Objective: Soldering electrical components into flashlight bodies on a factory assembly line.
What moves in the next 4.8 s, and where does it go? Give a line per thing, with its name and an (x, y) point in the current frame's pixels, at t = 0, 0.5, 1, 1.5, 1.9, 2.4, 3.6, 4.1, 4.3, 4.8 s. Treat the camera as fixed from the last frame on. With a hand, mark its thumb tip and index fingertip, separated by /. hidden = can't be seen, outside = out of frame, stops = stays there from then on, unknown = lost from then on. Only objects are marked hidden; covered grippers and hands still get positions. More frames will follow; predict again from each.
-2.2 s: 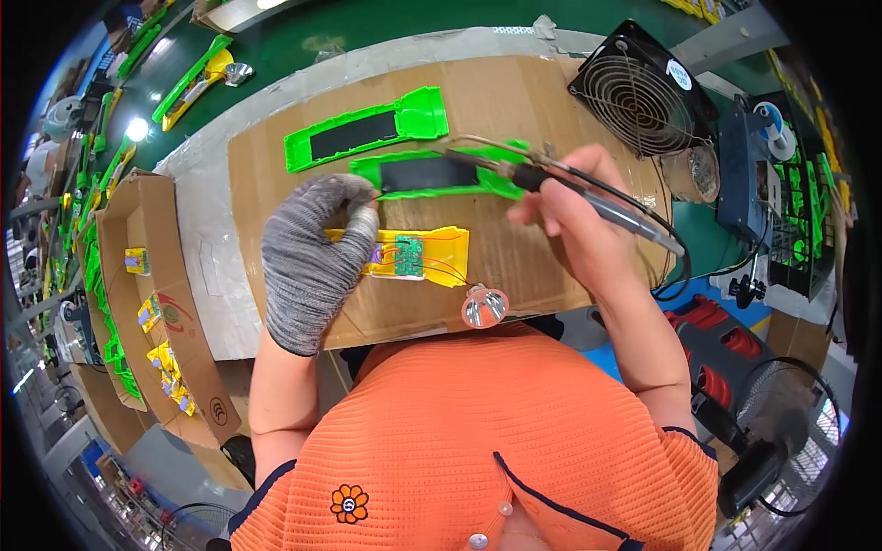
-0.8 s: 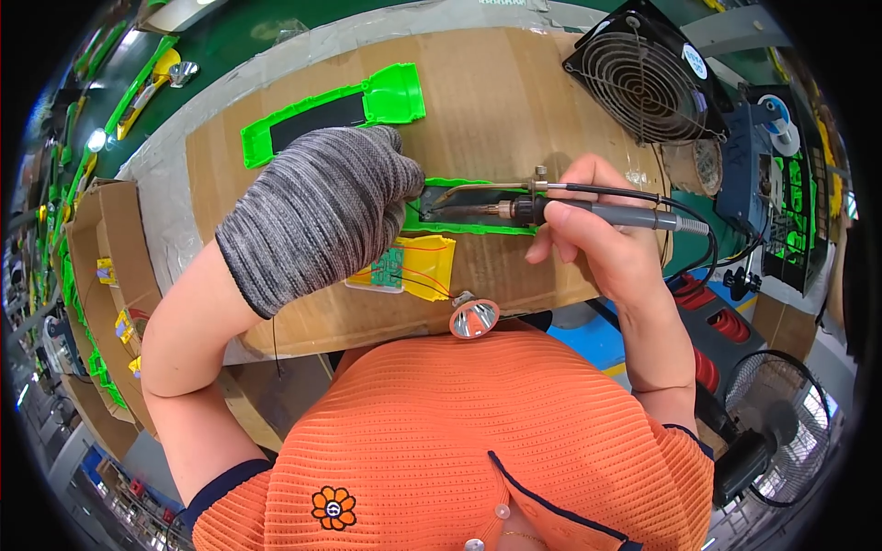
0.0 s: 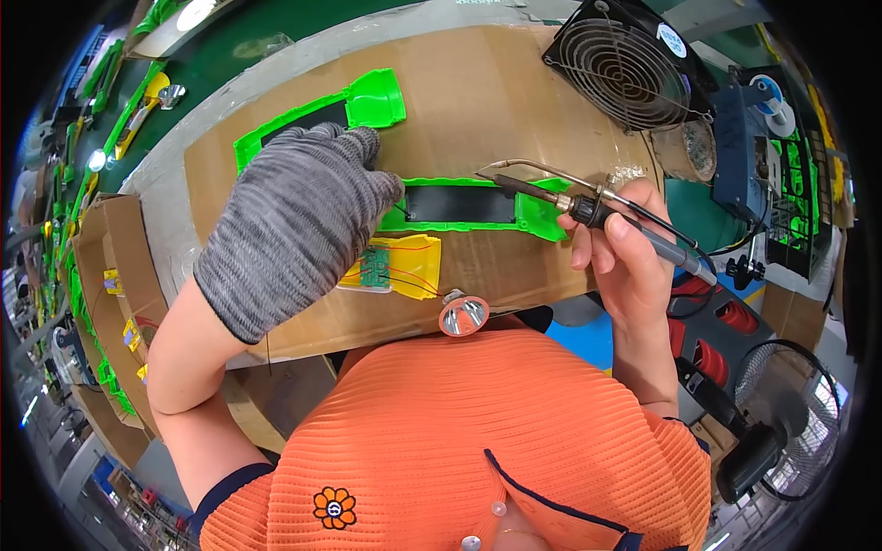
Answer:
soldering iron with gray handle: (601, 218) (583, 217) (617, 231) (601, 230) (598, 229) (601, 229) (614, 233) (601, 232) (595, 231) (612, 213)
green flashlight shell with solar panel: (466, 205) (457, 199) (438, 196) (438, 199) (439, 198) (441, 198) (443, 199) stops
left hand: (357, 212)/(371, 190) (400, 254)/(416, 225) (444, 217)/(448, 204) (452, 217)/(453, 202) (454, 214)/(454, 200) (464, 213)/(462, 199) (463, 211)/(454, 205) (464, 209)/(462, 200) (463, 210)/(460, 198) (460, 204)/(457, 193)
right hand: (614, 218)/(614, 206) (601, 221)/(596, 213) (629, 229)/(629, 224) (595, 229)/(604, 224) (590, 230)/(597, 223) (595, 227)/(603, 222) (626, 229)/(624, 223) unknown

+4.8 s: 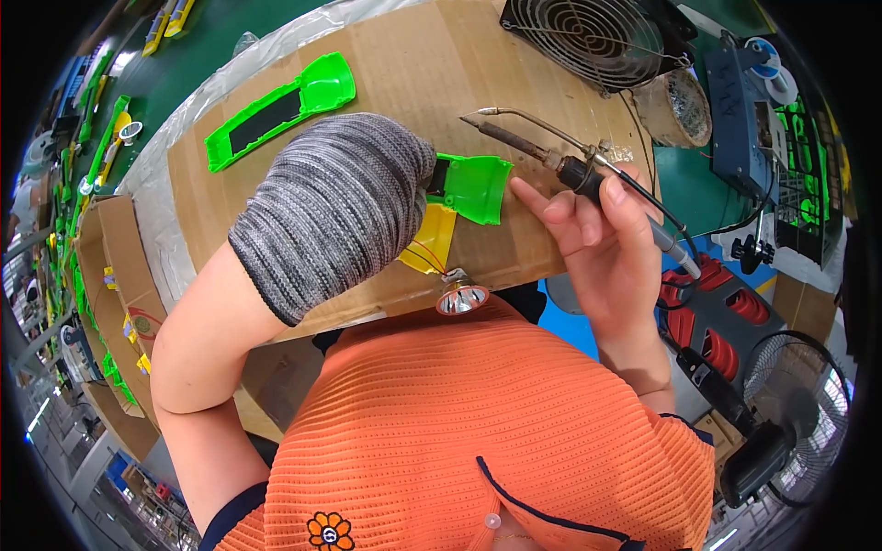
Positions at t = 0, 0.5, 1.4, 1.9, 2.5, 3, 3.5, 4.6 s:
soldering iron with gray handle: (586, 180) (555, 157) (574, 228) (527, 242) (507, 231) (496, 236) (494, 242) (598, 165)
green flashlight shell with solar panel: (416, 179) (382, 161) (356, 153) (356, 153) (356, 153) (356, 153) (356, 153) (373, 196)
yellow flashlight shell with circuit and reflector: (400, 233) (375, 221) (330, 221) (339, 219) (355, 212) (356, 214) (356, 215) (359, 241)
left hand: (415, 180)/(414, 169) (390, 174)/(390, 162) (222, 227)/(230, 198) (316, 252)/(317, 229) (330, 231)/(338, 214) (329, 228)/(338, 212) (327, 229)/(335, 212) (318, 250)/(331, 186)
right hand: (612, 183)/(601, 192) (585, 159)/(576, 165) (591, 236)/(591, 216) (534, 257)/(544, 233) (513, 231)/(529, 215) (494, 241)/(510, 224) (488, 248)/(507, 232) (618, 174)/(621, 164)

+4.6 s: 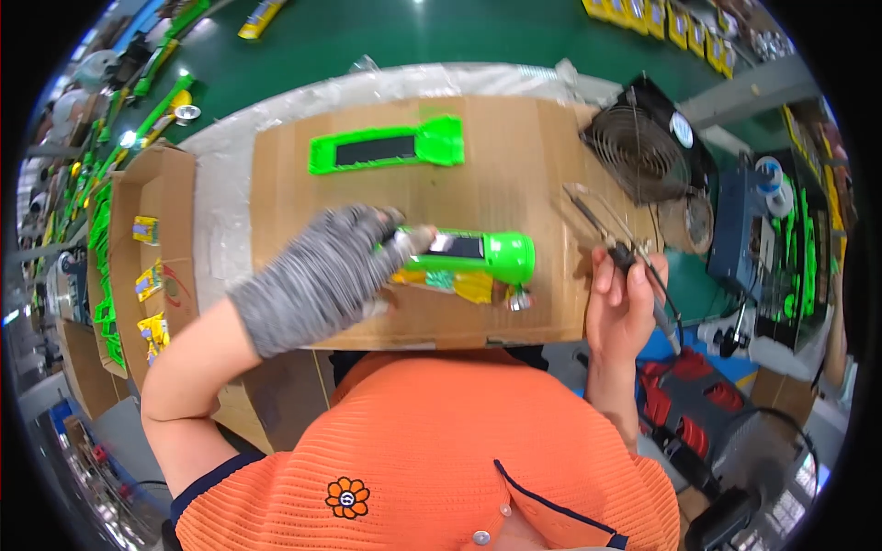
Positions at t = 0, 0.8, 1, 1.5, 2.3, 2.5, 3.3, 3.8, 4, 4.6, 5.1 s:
soldering iron with gray handle: (624, 260) (627, 248) (642, 247) (642, 250) (649, 246) (644, 257) (638, 257) (654, 268) (648, 271) (655, 272) (648, 263)
green flashlight shell with solar panel: (455, 248) (264, 34) stops
yellow flashlight shell with circuit and reflector: (430, 281) (257, 57) stops
green flashlight shell with solar panel: (384, 147) (384, 147) (384, 147) (384, 147) (384, 147) (384, 147) (384, 147) (384, 147) (384, 147) (384, 147) (428, 235)
bunch of green flashlight shells: hidden hidden hidden (120, 215) (119, 223) (122, 217) (127, 149) (426, 135) (422, 140) (415, 142) (415, 142)
left hand: (390, 279)/(421, 229) (112, 141)/(115, 128) (85, 230)/(85, 214) (119, 272)/(110, 206) (128, 269)/(105, 232) (131, 266)/(105, 227) (126, 208)/(99, 136) (420, 194)/(425, 99) (392, 161)/(401, 101) (395, 143)/(397, 119) (401, 222)/(404, 198)
right hand: (638, 269)/(641, 262) (641, 254)/(640, 268) (654, 259)/(655, 261) (660, 258)/(652, 262) (663, 255)/(659, 259) (656, 259)/(656, 278) (652, 267)/(653, 279) (665, 276)/(666, 270) (660, 277)/(660, 276) (661, 280)/(664, 276) (657, 272)/(660, 267)

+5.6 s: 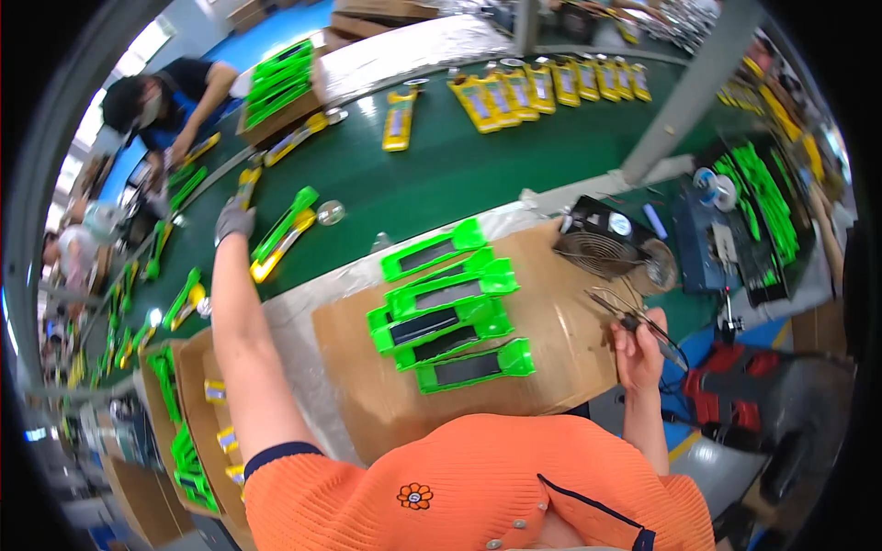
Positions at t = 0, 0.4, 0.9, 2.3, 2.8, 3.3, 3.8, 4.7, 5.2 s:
soldering iron with gray handle: (634, 322) (631, 315) (563, 334) (531, 395) (529, 394) (584, 348) (587, 347) (566, 362) (555, 366)
green flashlight shell with solar panel: (473, 368) (473, 368) (473, 368) (473, 368) (473, 368) (473, 368) (461, 363) (499, 371) (500, 372)
yellow flashlight shell with circuit and reflector: (247, 187) (222, 179) (451, 395) (450, 402) (449, 402) (449, 402) (473, 413) stops
left hand: (242, 211)/(233, 200) (209, 226)/(200, 196) (415, 422)/(422, 394) (442, 413)/(442, 401) (442, 412)/(443, 400) (439, 411)/(442, 400) (493, 369)/(500, 353) (460, 381)/(461, 371) (462, 376)/(461, 371)
right hand: (642, 325)/(644, 324) (637, 319)/(638, 315) (576, 336)/(573, 329) (527, 397)/(537, 386) (527, 395)/(534, 384) (594, 345)/(592, 341) (598, 342)/(597, 342) (565, 363)/(571, 353) (550, 369)/(556, 361)

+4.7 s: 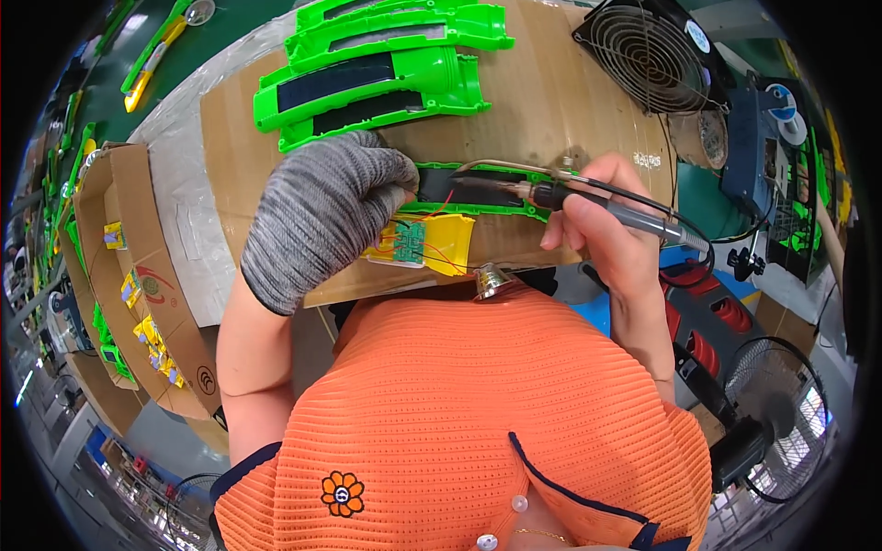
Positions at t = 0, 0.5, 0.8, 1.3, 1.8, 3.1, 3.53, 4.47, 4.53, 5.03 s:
soldering iron with gray handle: (572, 201) (554, 202) (552, 200) (574, 204) (606, 212) (583, 197) (563, 199) (552, 203) (557, 202) (587, 202)
green flashlight shell with solar panel: (462, 189) (464, 190) (464, 187) (472, 188) (476, 189) (478, 192) (475, 197) (475, 195) (475, 195) (482, 194)
left hand: (397, 192)/(402, 177) (402, 186)/(403, 177) (403, 183)/(404, 175) (403, 186)/(403, 175) (403, 190)/(405, 175) (390, 175)/(409, 160) (387, 192)/(400, 177) (388, 190)/(402, 177) (388, 190)/(401, 177) (397, 187)/(409, 175)
right hand: (570, 202)/(581, 191) (545, 203)/(557, 194) (541, 200)/(554, 194) (569, 203)/(578, 193) (611, 213)/(620, 203) (582, 198)/(593, 190) (556, 202)/(570, 193) (537, 208)/(555, 195) unknown

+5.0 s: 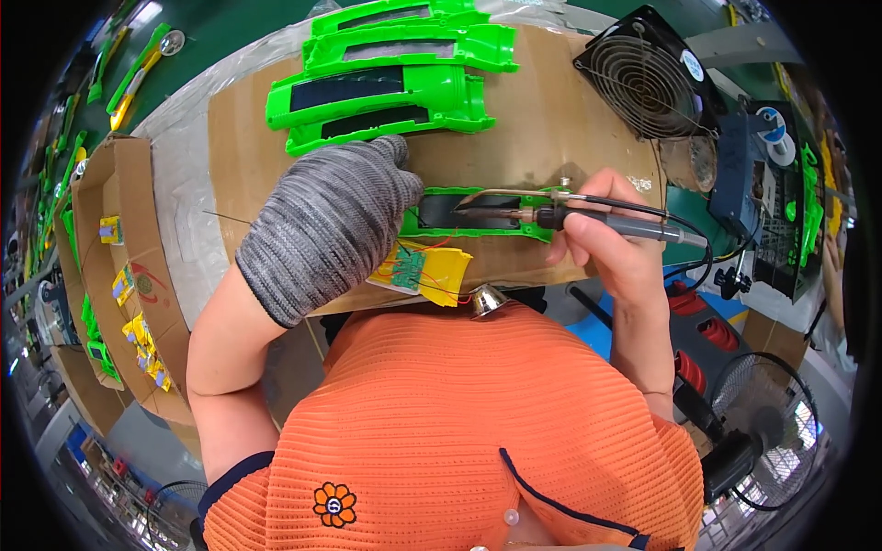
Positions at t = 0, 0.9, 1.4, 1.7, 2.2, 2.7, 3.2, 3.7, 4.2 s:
soldering iron with gray handle: (573, 220) (658, 229) (598, 220) (567, 222) (575, 228) (570, 226) (582, 219) stops
green flashlight shell with solar panel: (473, 212) (471, 213) (473, 211) (430, 203) stops
left hand: (392, 203)/(403, 191) (384, 204)/(395, 193) (419, 255)/(422, 237) (434, 230)/(441, 212) (424, 217)/(433, 204) (424, 217)/(432, 202) unknown
right hand: (572, 219)/(583, 213) (676, 239)/(670, 233) (615, 227)/(609, 226) (588, 230)/(585, 216) (571, 229)/(580, 222) (560, 228)/(570, 221) (570, 220)/(583, 213) (563, 218)/(577, 211) (572, 215)/(587, 209)

